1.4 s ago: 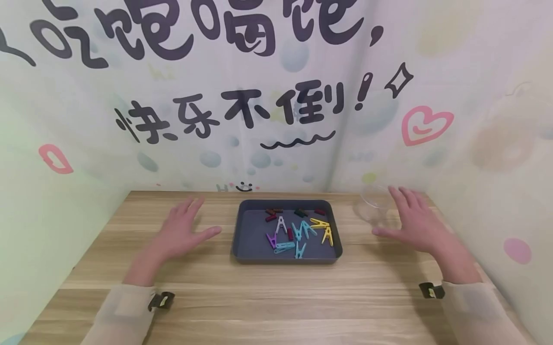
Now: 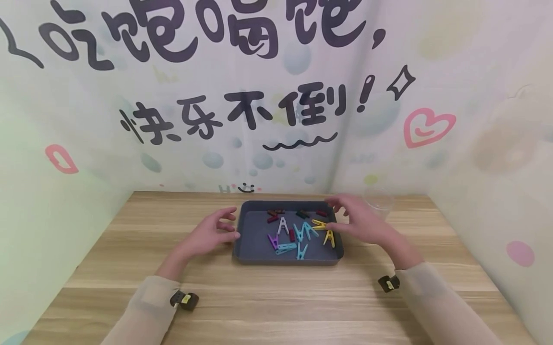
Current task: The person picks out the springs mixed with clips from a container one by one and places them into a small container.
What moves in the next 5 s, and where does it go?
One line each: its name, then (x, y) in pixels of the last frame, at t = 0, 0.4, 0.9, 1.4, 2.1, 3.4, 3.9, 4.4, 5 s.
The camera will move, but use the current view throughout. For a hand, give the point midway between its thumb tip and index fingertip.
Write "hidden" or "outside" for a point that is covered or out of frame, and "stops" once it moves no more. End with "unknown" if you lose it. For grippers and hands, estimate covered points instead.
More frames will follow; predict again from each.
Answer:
dark red spring: (291, 236) (291, 236) (291, 236) (291, 236) (292, 234) (297, 228) (307, 221) (328, 209) (357, 197)
right hand: (325, 215) (307, 221) (295, 227) (291, 232) (289, 236) (296, 231) (306, 225) (326, 213) (356, 201)

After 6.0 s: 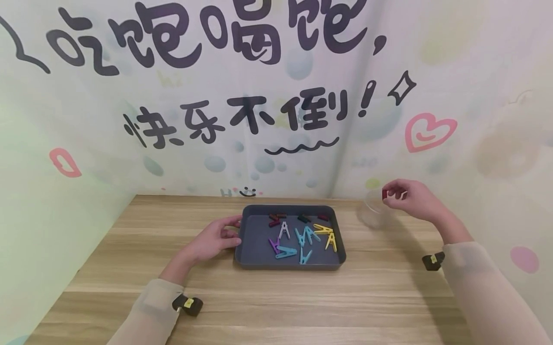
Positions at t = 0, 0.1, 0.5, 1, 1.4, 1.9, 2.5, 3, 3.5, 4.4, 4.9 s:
dark red spring: (385, 195) (384, 194) (373, 216) stops
right hand: (382, 197) (382, 197) (381, 196) (370, 195) (352, 199) (334, 209) (324, 218) (324, 221) (324, 224) (322, 215) (327, 213)

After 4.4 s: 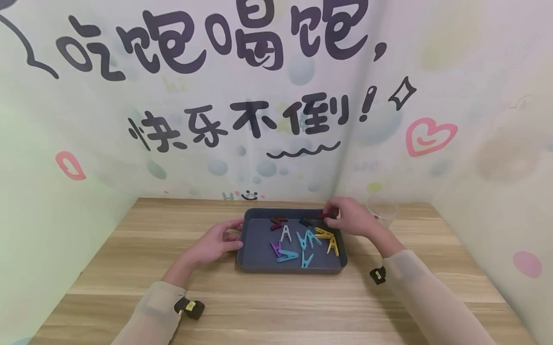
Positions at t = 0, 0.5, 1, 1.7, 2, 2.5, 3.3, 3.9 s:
dark red spring: (326, 216) (330, 213) (347, 207) (375, 201) (384, 201) (378, 215) hidden hidden
right hand: (324, 219) (329, 217) (348, 209) (376, 205) (385, 205) (380, 201) (359, 200) (335, 205)

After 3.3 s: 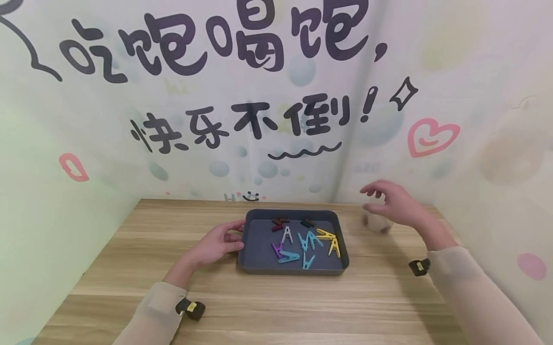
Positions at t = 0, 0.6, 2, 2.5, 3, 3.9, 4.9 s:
dark brown spring: (308, 222) (308, 222) (308, 222) (309, 221) (311, 220) (318, 216) (328, 214)
right hand: (361, 201) (336, 206) (310, 223) (309, 223) (311, 222) (315, 216) (326, 215)

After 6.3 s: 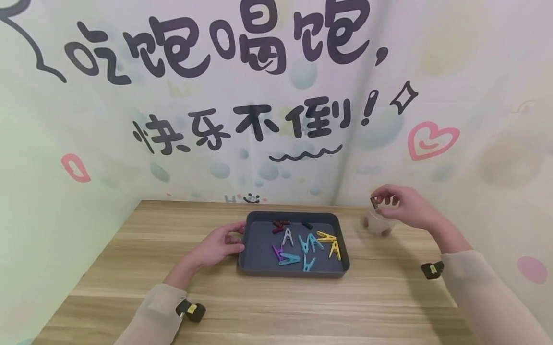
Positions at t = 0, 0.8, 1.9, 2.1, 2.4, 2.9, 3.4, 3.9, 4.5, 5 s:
dark brown spring: (374, 203) (388, 203) (376, 224) stops
right hand: (373, 204) (387, 205) (365, 202) (356, 204) (343, 207) (322, 214) (311, 220) (307, 224) stops

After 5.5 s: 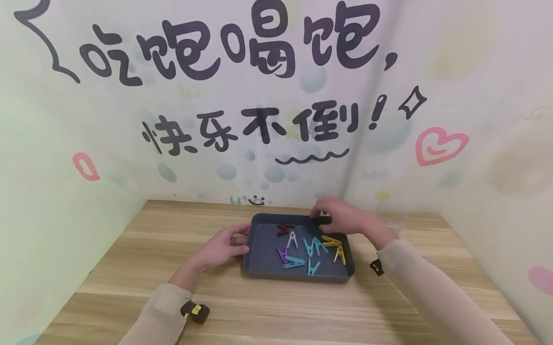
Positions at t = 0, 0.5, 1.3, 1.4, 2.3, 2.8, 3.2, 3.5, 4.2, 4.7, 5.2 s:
dark green spring: (316, 221) (322, 220) (343, 219) (346, 217) (385, 210) (397, 209) (398, 210) (388, 232) (388, 232) hidden hidden
right hand: (315, 223) (321, 221) (341, 219) (345, 218) (386, 211) (396, 210) (396, 211) (394, 209) (377, 204) (348, 207) (322, 211)

